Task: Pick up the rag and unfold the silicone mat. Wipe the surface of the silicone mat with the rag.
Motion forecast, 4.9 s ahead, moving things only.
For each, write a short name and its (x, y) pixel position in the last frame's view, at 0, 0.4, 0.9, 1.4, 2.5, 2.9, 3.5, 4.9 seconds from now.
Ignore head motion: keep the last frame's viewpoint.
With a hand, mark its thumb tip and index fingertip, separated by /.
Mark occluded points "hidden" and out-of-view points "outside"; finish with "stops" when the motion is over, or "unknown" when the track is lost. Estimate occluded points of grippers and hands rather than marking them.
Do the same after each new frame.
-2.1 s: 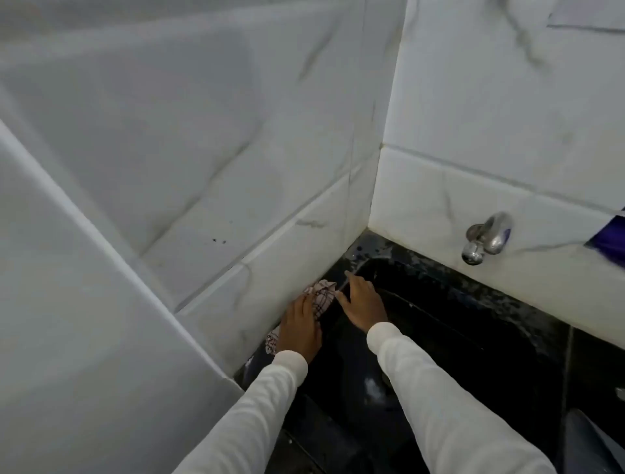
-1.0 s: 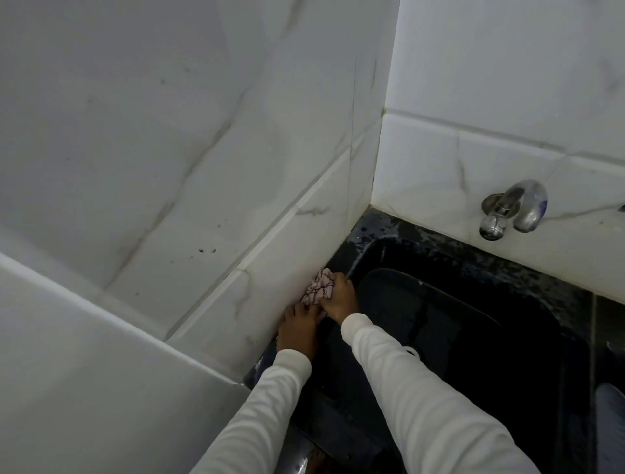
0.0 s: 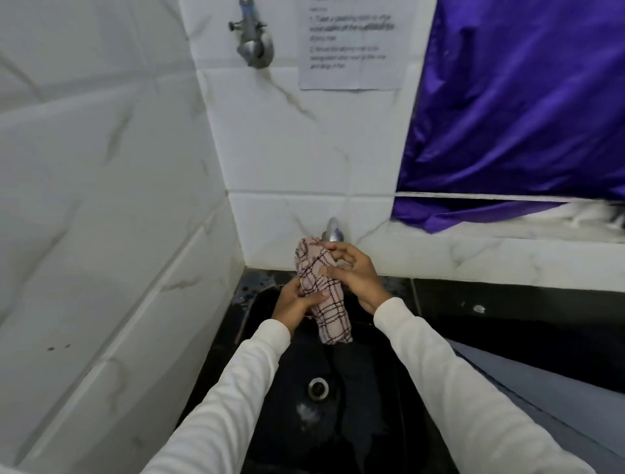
pink plaid rag: (324, 290) (416, 311) (492, 378) (531, 407) outside outside (587, 352) (461, 343)
gray silicone drying mat: (552, 406) (552, 406) (552, 406) (558, 425) (544, 418) (539, 407) (535, 406) (550, 397)
left hand: (328, 295)/(322, 279) (419, 305)/(418, 291) (486, 342)/(484, 326) (451, 353)/(453, 349) (464, 338)/(456, 329) (460, 339)/(449, 328) (442, 352)/(437, 338) (444, 358)/(440, 336)
right hand: (323, 273)/(325, 249) (420, 290)/(406, 285) (491, 356)/(483, 339) (528, 385)/(519, 369) outside outside/(624, 352) (588, 332)/(578, 320) (454, 353)/(449, 331)

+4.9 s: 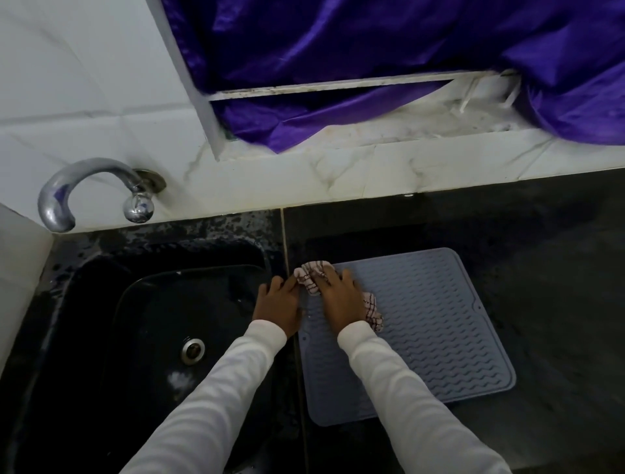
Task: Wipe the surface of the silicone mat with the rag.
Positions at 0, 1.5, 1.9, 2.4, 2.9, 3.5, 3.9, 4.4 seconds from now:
pink plaid rag: (327, 283) (333, 267) (314, 283) (379, 274) (451, 261) (328, 290) (352, 286) (467, 266)
right hand: (319, 296)/(315, 271) (347, 278)/(337, 259) (310, 304)/(306, 276) (382, 302)/(378, 262) (451, 267)/(453, 256) (314, 316)/(316, 287) (363, 300)/(355, 280) (475, 276)/(475, 269)

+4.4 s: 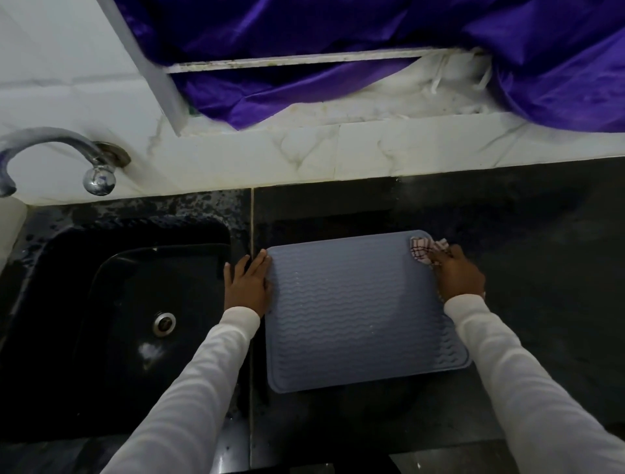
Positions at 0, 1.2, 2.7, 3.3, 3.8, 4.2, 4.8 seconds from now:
pink plaid rag: (428, 250) (328, 275) (280, 283) (406, 280) (417, 296) (281, 268) (340, 274)
left hand: (267, 278)/(268, 256) (267, 291)/(271, 260) (266, 292)/(273, 263) (267, 286)/(273, 258) stops
right hand: (434, 261)/(435, 254) (337, 289)/(332, 266) (279, 292)/(279, 273) (410, 270)/(416, 258) (407, 277)/(409, 273) (273, 294)/(274, 269) (346, 285)/(344, 257)

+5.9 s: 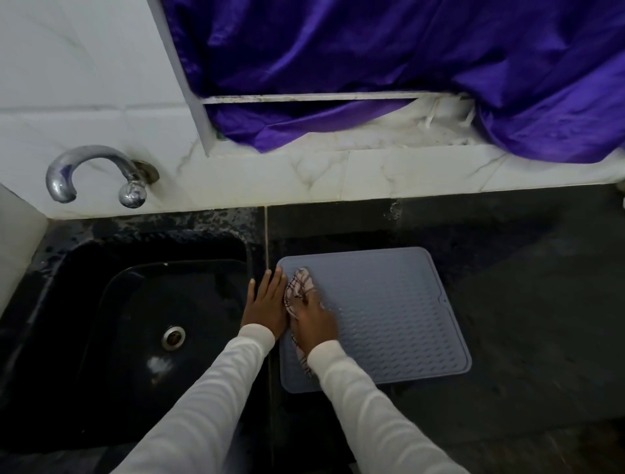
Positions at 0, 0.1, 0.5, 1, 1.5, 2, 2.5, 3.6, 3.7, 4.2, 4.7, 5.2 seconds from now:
pink plaid rag: (298, 295) (299, 295) (360, 295) (439, 288) (371, 290) (303, 303) (423, 297) (297, 308) (299, 308) (363, 310) (440, 302) (313, 305)
left hand: (287, 299)/(282, 274) (289, 300)/(282, 274) (280, 299)/(280, 276) (284, 299)/(283, 274) (285, 301)/(282, 274) (291, 304)/(281, 274) (282, 298)/(281, 273) (283, 322)/(280, 295) (288, 322)/(284, 295) (284, 327)/(283, 294) (287, 327)/(284, 295) (285, 321)/(285, 296)
right hand: (294, 313)/(295, 291) (297, 311)/(297, 292) (365, 307)/(363, 291) (443, 296)/(446, 279) (373, 299)/(376, 279) (304, 322)/(301, 311) (430, 312)/(428, 293) (298, 329)/(293, 302) (297, 328)/(295, 300) (372, 320)/(365, 303) (446, 310)/(447, 294) (319, 319)/(317, 300)

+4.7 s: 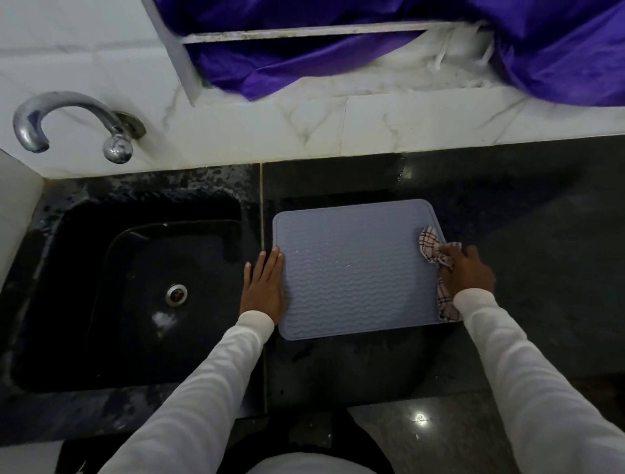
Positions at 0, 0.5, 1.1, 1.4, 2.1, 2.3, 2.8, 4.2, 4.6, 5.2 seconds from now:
pink plaid rag: (439, 261) (306, 262) (362, 260) (426, 253) (336, 255) (288, 251) (347, 251) (314, 240) (422, 233) (396, 249)
right hand: (444, 268)/(448, 252) (311, 276)/(311, 258) (371, 270)/(365, 257) (435, 265)/(433, 250) (336, 251)/(337, 234) (290, 271)/(289, 253) (355, 255)/(351, 239) (317, 248)/(316, 227) (425, 231)/(428, 224) (395, 235)/(392, 229)

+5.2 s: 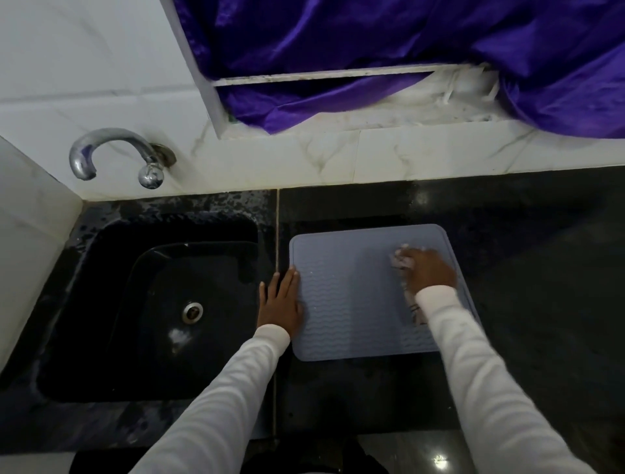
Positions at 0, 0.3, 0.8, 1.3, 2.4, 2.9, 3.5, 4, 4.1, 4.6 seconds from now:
pink plaid rag: (406, 274) (309, 315) (380, 310) (457, 300) (330, 295) (445, 282) (305, 303) (400, 304) (432, 302) (392, 309)
right hand: (406, 260)/(403, 254) (313, 320)/(307, 296) (392, 325)/(381, 302) (468, 303)/(465, 284) (350, 321)/(342, 307) (458, 311)/(457, 293) (305, 336)/(302, 322) (408, 337)/(406, 314) (438, 327)/(439, 312) (389, 309)/(389, 293)

